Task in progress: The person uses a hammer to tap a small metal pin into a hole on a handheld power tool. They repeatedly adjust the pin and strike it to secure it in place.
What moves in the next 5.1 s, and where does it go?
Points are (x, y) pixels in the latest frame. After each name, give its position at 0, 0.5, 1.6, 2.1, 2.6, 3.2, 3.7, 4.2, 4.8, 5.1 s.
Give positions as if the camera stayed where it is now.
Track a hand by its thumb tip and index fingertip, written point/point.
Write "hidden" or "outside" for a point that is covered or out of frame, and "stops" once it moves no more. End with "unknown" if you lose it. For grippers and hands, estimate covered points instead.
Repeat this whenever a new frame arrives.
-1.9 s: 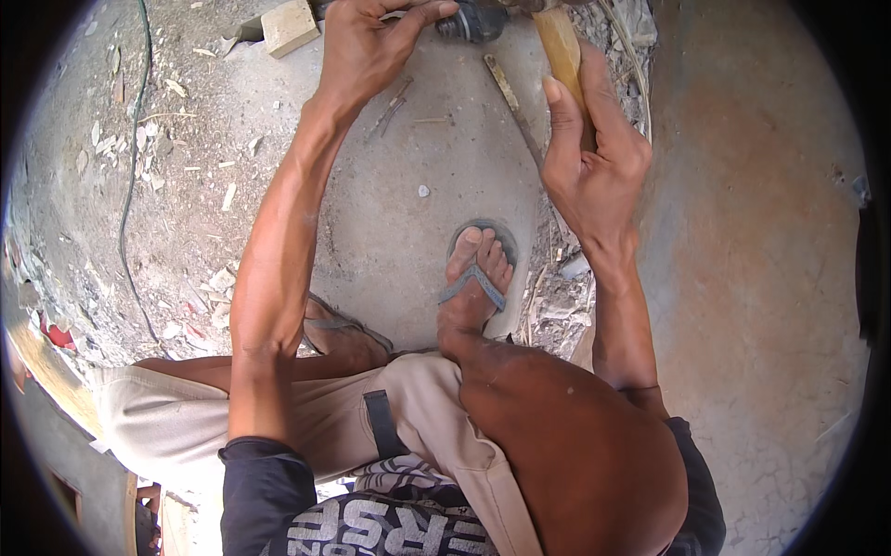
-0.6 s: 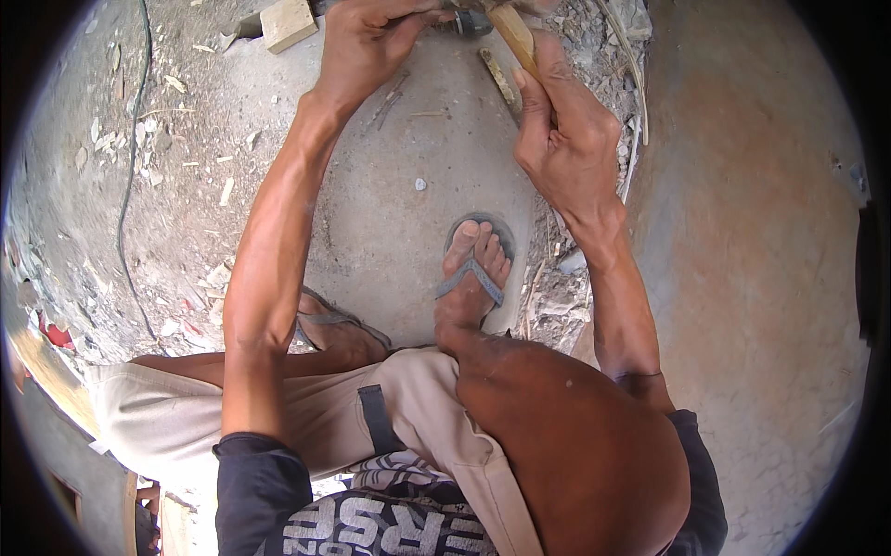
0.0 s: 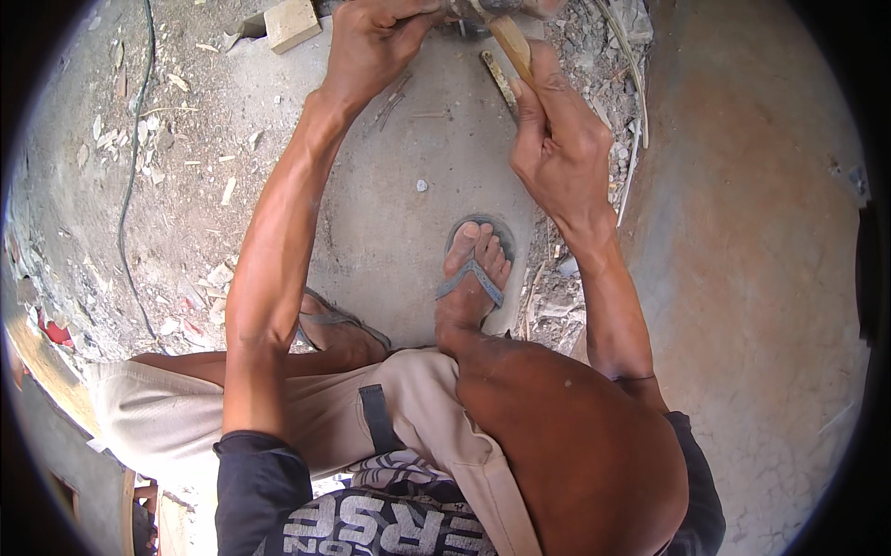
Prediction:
ball-peen hammer with wooden handle: (515, 47) (552, 32) (539, 23) (534, 32) (527, 34) (506, 22) (558, 25) (553, 42) (571, 47) (562, 38)
left hand: (433, 14)/(443, 9) outside (425, 4)/(435, 2) (425, 6)/(436, 5) (423, 8)/(437, 6) (425, 7)/(437, 1) outside (427, 4)/(438, 3) stops
right hand: (532, 86)/(540, 43) (540, 83)/(566, 37) (544, 64)/(569, 9) (538, 76)/(551, 20) (524, 66)/(534, 2) (522, 64)/(524, 7) (550, 70)/(570, 17) (534, 76)/(539, 39) (528, 67)/(549, 10) (549, 75)/(561, 12)

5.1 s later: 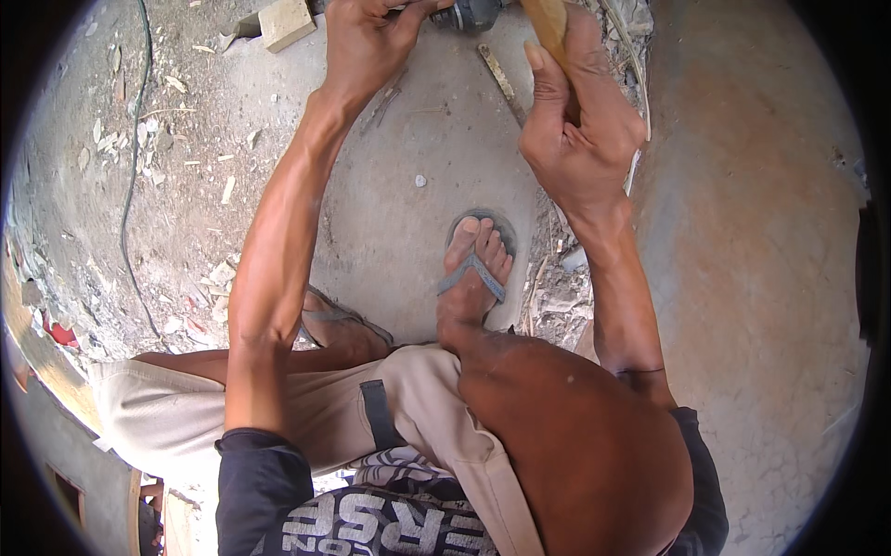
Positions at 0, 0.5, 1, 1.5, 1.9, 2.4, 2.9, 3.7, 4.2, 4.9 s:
ball-peen hammer with wooden handle: (546, 21) outside (520, 117) (516, 115) (565, 128) stops
small metal pin: hidden (385, 10) (332, 14) (409, 23) (412, 17) (403, 19) (406, 21) (407, 25) (405, 22) (396, 20)
left hand: (423, 3)/outside outside (354, 4)/(338, 14) (444, 14)/(439, 18) (439, 12)/(437, 20) (429, 12)/(429, 18) (427, 17)/(427, 23) (430, 20)/(429, 27) (432, 13)/(427, 22) (431, 8)/(426, 17)
right hand: (549, 67)/(559, 3) (533, 59)/(543, 12) (493, 153)/(501, 133) (498, 168)/(507, 145) (519, 77)/(534, 66) (460, 29)/(503, 17) (465, 26)/(502, 9) stops

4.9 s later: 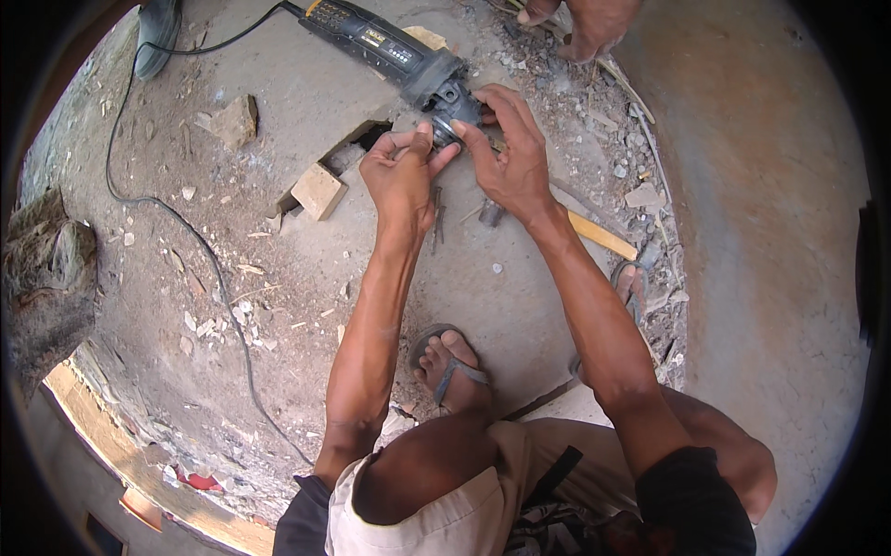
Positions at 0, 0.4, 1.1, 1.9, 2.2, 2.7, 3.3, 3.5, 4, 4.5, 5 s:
ball-peen hammer with wooden handle: (578, 224) (578, 224) (578, 224) (578, 224) (578, 224) (578, 224) (578, 224) (536, 209) (526, 208) (533, 223) (520, 217)
small metal pin: (404, 149) (406, 146) hidden hidden hidden hidden (391, 147) (372, 149) (407, 137) (423, 121) (430, 129)
left hand: (424, 125)/(425, 134) (423, 119)/(422, 132) (422, 127)/(421, 129) (419, 122)/(412, 133) (415, 123)/(412, 132) (416, 123)/(416, 131) (413, 122)/(414, 129) (420, 121)/(420, 130) (405, 129)/(398, 122) (421, 128)/(420, 121) (425, 137)/(426, 127)
right hand: (459, 130)/(476, 96) (460, 128)/(477, 97) (456, 126)/(475, 96) (453, 129)/(499, 110) (450, 130)/(494, 109) (448, 129)/(491, 108) (475, 157)/(502, 131) (531, 211)/(538, 179) (536, 213)/(547, 200) (532, 233)/(535, 208) (516, 222)/(520, 201)

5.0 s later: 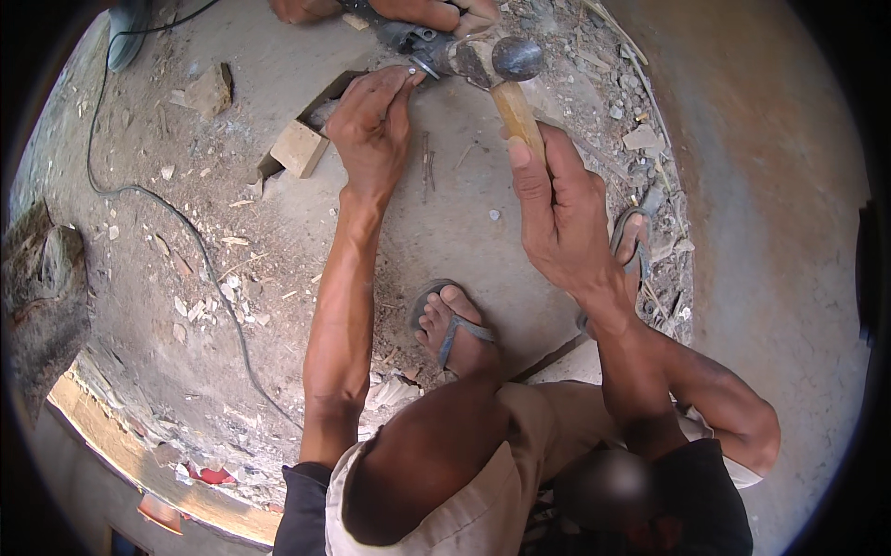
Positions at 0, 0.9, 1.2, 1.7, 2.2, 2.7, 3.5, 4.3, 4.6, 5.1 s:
ball-peen hammer with wooden handle: (515, 111) (510, 132) (515, 138) (531, 161) (516, 135) (520, 138) (540, 162) (553, 174) (548, 169) (508, 127)
small metal pin: (412, 71) (424, 86) (426, 86) (422, 86) (422, 86) (419, 86) (419, 82) stops
left hand: (408, 80)/(407, 69) (427, 103)/(424, 87) (431, 103)/(425, 87) (432, 106)/(423, 88) (432, 104)/(421, 88) (428, 104)/(420, 88) (428, 98)/(421, 84) stops
right hand: (511, 151)/(514, 132) (519, 151)/(536, 124) (518, 162)/(533, 131) (520, 172)/(538, 140) (528, 162)/(540, 136) (523, 155)/(535, 130) (531, 169)/(541, 142) (534, 179)/(544, 149) (531, 172)/(543, 146) (525, 154)/(532, 129)

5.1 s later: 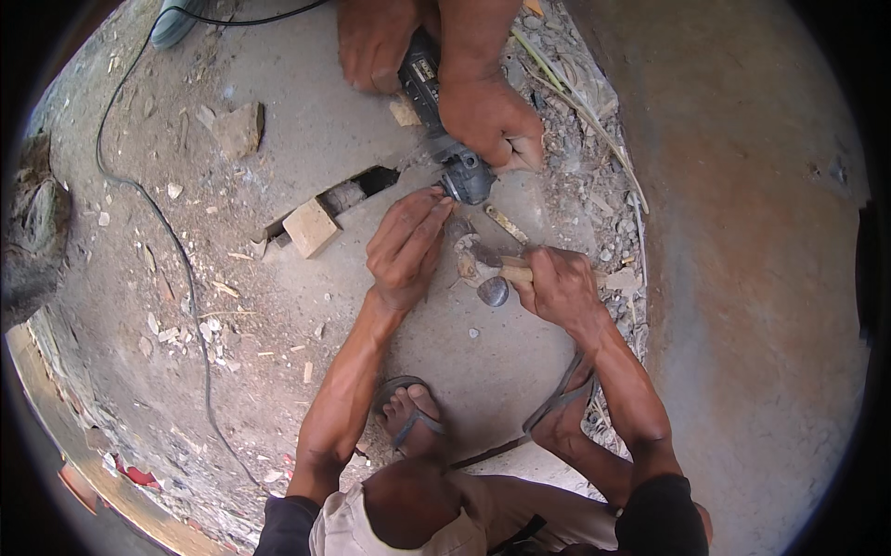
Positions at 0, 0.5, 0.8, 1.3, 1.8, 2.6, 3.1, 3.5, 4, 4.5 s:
ball-peen hammer with wooden handle: (511, 271) (525, 285) (549, 280) (543, 262) (498, 217) (505, 223) (528, 222) (554, 232) (548, 232) (541, 239)
small metal pin: (445, 197) (439, 190) (416, 187) (446, 175) (443, 171) (444, 173) (453, 173) (461, 167) (445, 159) (456, 164)
left hand: (445, 215)/(446, 203) (431, 202)/(436, 191) (413, 193)/(419, 181) (429, 180)/(440, 171) (438, 176)/(447, 167) (436, 177)/(448, 166) (447, 173)/(457, 170) (451, 174)/(462, 172) (448, 153)/(460, 148) (452, 166)/(461, 158)
right hand: (515, 285)/(528, 267) (516, 288)/(533, 267) (537, 294)/(552, 278) (537, 293)/(522, 290) (490, 254)/(508, 256) (497, 251)/(518, 269) (512, 252)/(526, 266) (519, 257)/(529, 269) (527, 261)/(529, 278) (521, 264)/(523, 283)

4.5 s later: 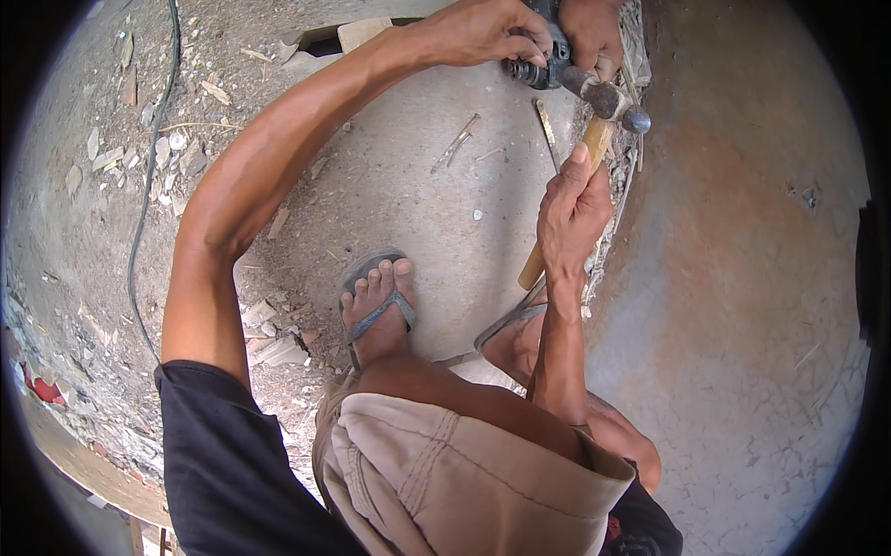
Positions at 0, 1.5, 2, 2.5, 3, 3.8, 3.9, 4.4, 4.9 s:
ball-peen hammer with wooden handle: (596, 139) (609, 143) (593, 124) (605, 133) (585, 123) (599, 145) (578, 122) (621, 139) (609, 134)
small metal pin: (537, 53) (534, 42) (539, 55) (539, 62) (533, 63) (541, 68) (535, 62) (543, 62) (522, 36)
left hand: (536, 52)/(542, 51) (534, 46)/(535, 44) (533, 54)/(535, 48) (529, 64)/(537, 54) (528, 65)/(537, 56) (534, 67)/(545, 61) (530, 64)/(538, 56) (534, 58)/(543, 58) (520, 43)/(524, 43)
right hand: (576, 152)/(559, 174) (585, 154)/(568, 176) (571, 139)/(559, 161) (575, 138)/(572, 155) (566, 140)/(566, 160) (568, 146)/(568, 163) (565, 140)/(565, 157) (583, 135)/(577, 152) (587, 145)/(573, 166)

